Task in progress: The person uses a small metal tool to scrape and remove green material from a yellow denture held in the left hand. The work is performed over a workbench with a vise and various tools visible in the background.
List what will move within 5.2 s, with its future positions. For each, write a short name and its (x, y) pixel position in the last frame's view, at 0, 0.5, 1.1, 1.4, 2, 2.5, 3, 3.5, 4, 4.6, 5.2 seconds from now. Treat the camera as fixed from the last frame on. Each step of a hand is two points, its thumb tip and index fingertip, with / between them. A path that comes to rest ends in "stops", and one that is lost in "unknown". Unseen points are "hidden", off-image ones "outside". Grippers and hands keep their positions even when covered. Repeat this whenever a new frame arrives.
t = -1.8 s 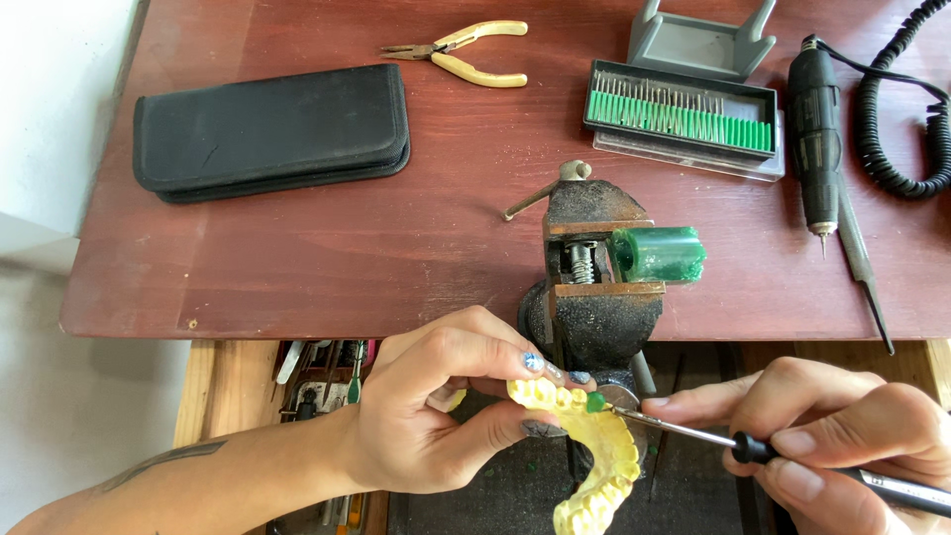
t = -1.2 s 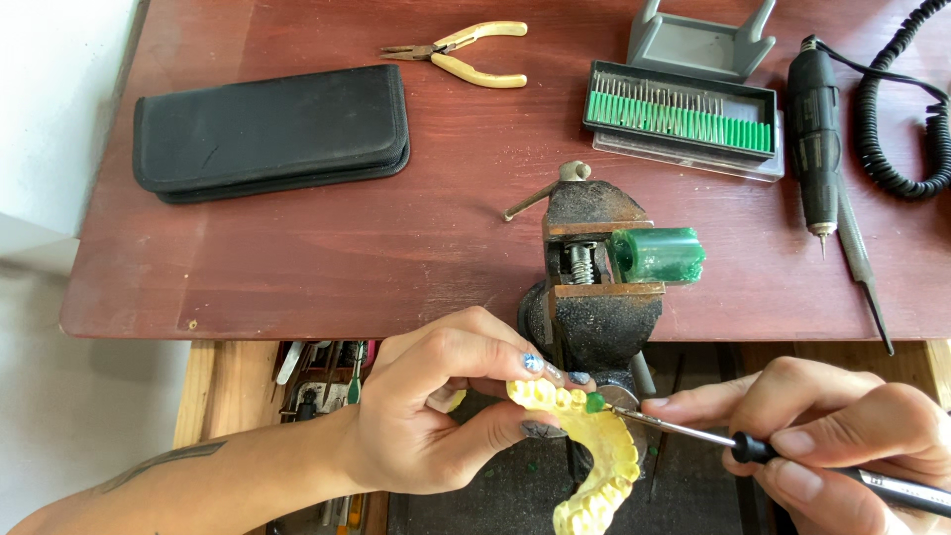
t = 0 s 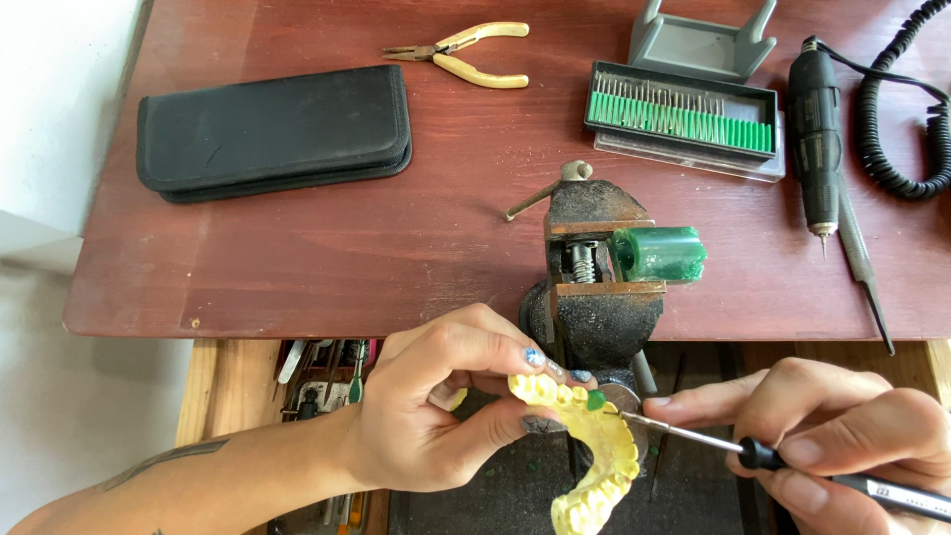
yellow dental model with green wax: (609, 443) (604, 440) (578, 433) (578, 438) (596, 463) (632, 451) stops
black-handled metal wax tool: (756, 453) (758, 453) (770, 426) (794, 422) (872, 324) (837, 292) (836, 294) (831, 295) (835, 297) stops
left hand: (540, 415)/(527, 369) (536, 407)/(532, 358) (532, 382)/(543, 333) (533, 387)/(548, 339) (568, 414)/(582, 353) (605, 401)/(611, 346) (607, 405)/(617, 337) (606, 407)/(607, 341) (602, 418)/(601, 352) (601, 422)/(593, 350) (600, 432)/(594, 350)
right hand: (785, 471)/(800, 456) (794, 484)/(806, 466) (816, 451)/(810, 423) (835, 436)/(832, 411) (916, 324)/(896, 354) (880, 300)/(905, 297) (876, 304)/(901, 296) (872, 307)/(901, 299) (877, 308)/(906, 300) stops

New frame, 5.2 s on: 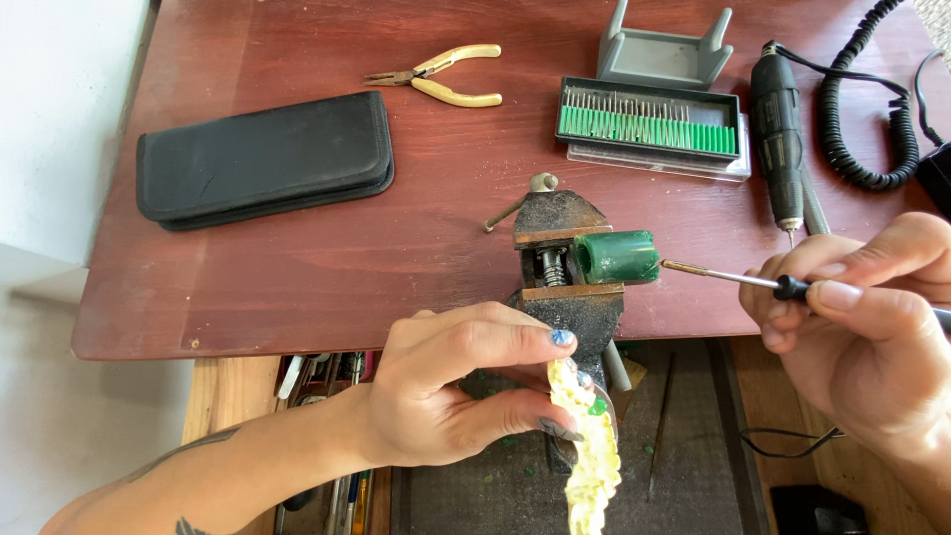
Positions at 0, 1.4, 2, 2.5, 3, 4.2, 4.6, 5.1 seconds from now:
yellow dental model with green wax: (594, 446) (592, 442) (592, 441) (572, 438) (572, 446) (588, 426) stops
black-handled metal wax tool: (791, 288) (759, 434) (761, 434) (720, 405) (734, 401) (703, 395) stops
left hand: (564, 424)/(554, 348) (563, 417)/(552, 350) (564, 422)/(552, 350) (526, 446)/(498, 403) (515, 452)/(488, 422) (538, 446)/(489, 403) stops
right hand: (826, 297)/(855, 291) (807, 456)/(807, 428) (807, 466)/(801, 439) (762, 415)/(752, 397) (767, 409)/(764, 397) (740, 407)/(739, 385) (735, 406)/(738, 390) (729, 403)/(735, 387)

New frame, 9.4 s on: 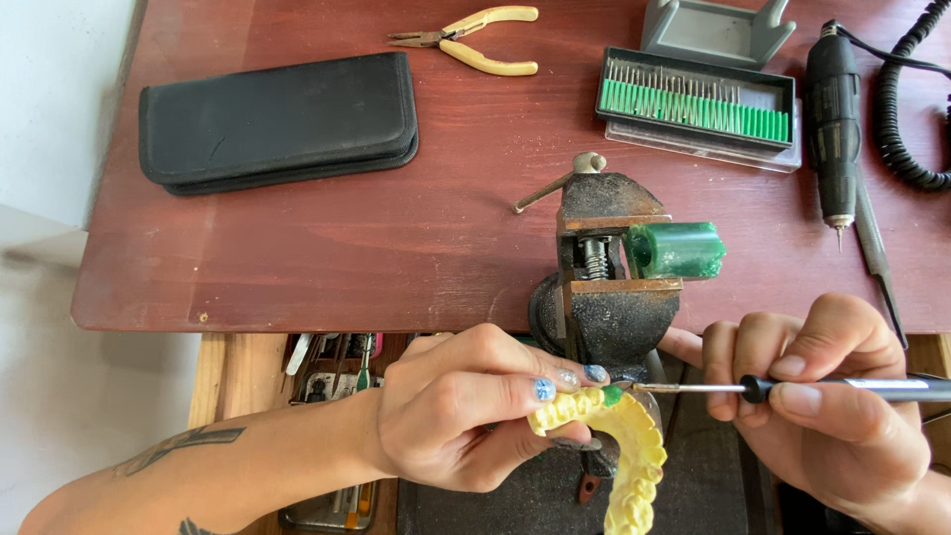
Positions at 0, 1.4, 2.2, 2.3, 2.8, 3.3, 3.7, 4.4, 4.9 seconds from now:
yellow dental model with green wax: (635, 431) (629, 430) (614, 434) stops
black-handled metal wax tool: (756, 388) (777, 372) (849, 316) (851, 314) (846, 306) stops
left hand: (573, 436)/(541, 398) (554, 417)/(542, 377) (557, 400)/(538, 344) (559, 400)/(539, 344) (563, 402)/(564, 340) (557, 399)/(573, 332) (567, 401)/(578, 331) stops
right hand: (796, 399)/(799, 386) (823, 384)/(814, 371) (880, 333)/(906, 327) (885, 330)/(913, 324) (880, 320)/(906, 314) stops

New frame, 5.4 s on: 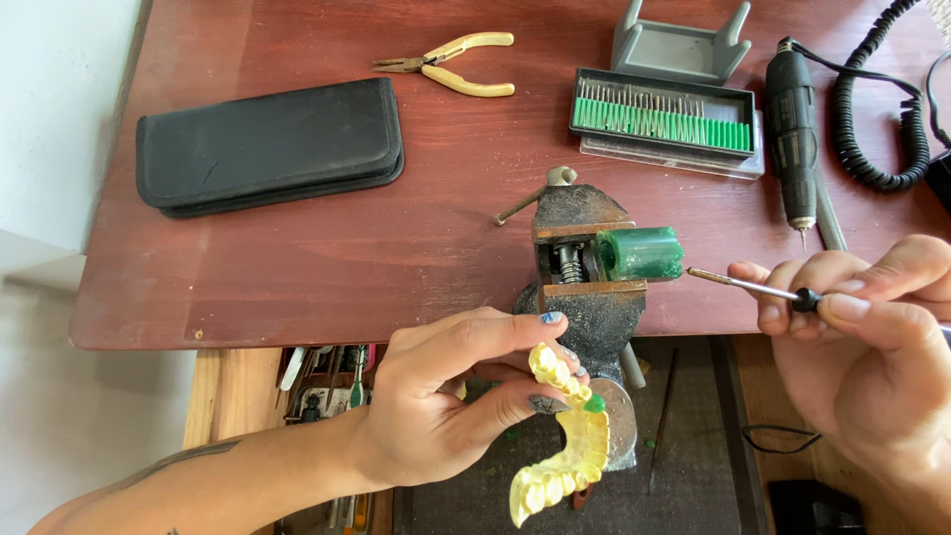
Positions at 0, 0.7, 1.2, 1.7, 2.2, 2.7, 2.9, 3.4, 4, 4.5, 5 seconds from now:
black-handled metal wax tool: (805, 300) (779, 426) (750, 438) (731, 445) (727, 448) (726, 446) (729, 448) stops
right hand: (842, 313)/(862, 306) (826, 433)/(838, 415) (794, 454)/(794, 432) (770, 464)/(782, 449) (761, 467)/(762, 456) (758, 466)/(763, 454) (757, 463)/(758, 456) (761, 466)/(763, 453) (770, 464)/(781, 451) (765, 457)/(770, 444) (761, 464)/(766, 452)

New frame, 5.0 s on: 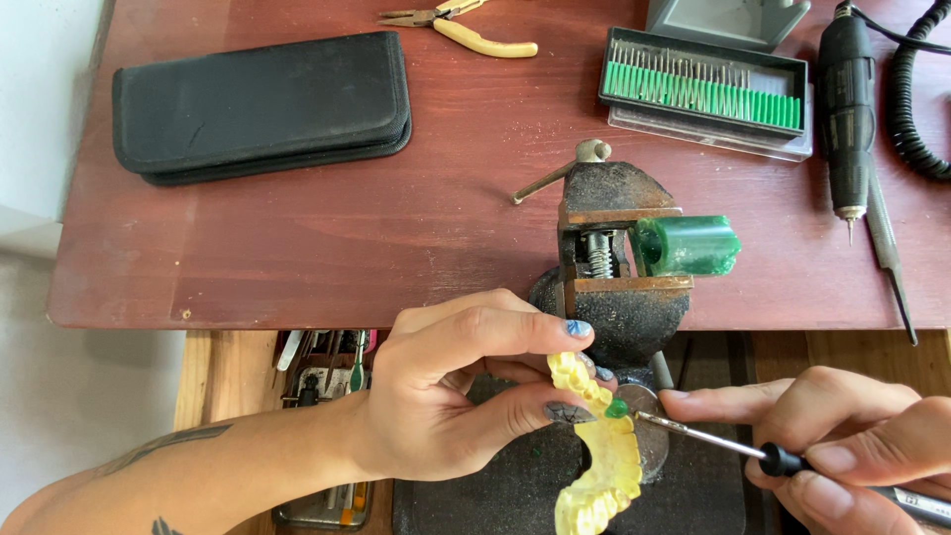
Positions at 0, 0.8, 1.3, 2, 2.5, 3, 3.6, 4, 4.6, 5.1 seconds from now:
yellow dental model with green wax: (614, 447) (615, 458) (622, 466) (627, 456) (631, 456) (634, 458) stops
black-handled metal wax tool: (780, 459) (881, 445) (886, 335) (873, 327) (863, 321) (861, 319) (861, 317) (857, 319) (859, 318) (864, 322)
left hand: (563, 400)/(574, 334) (573, 413)/(579, 350) (573, 428)/(583, 379) (572, 417)/(581, 344) (574, 419)/(580, 341) (578, 423)/(583, 344) stops
right hand: (809, 483)/(823, 474) (906, 466)/(924, 452) (934, 357)/(938, 348) (912, 348)/(928, 341) (901, 341)/(894, 359) (903, 340)/(925, 345) (901, 338)/(927, 343) (905, 342)/(930, 343) (897, 338)/(919, 347) (902, 345)/(933, 346)

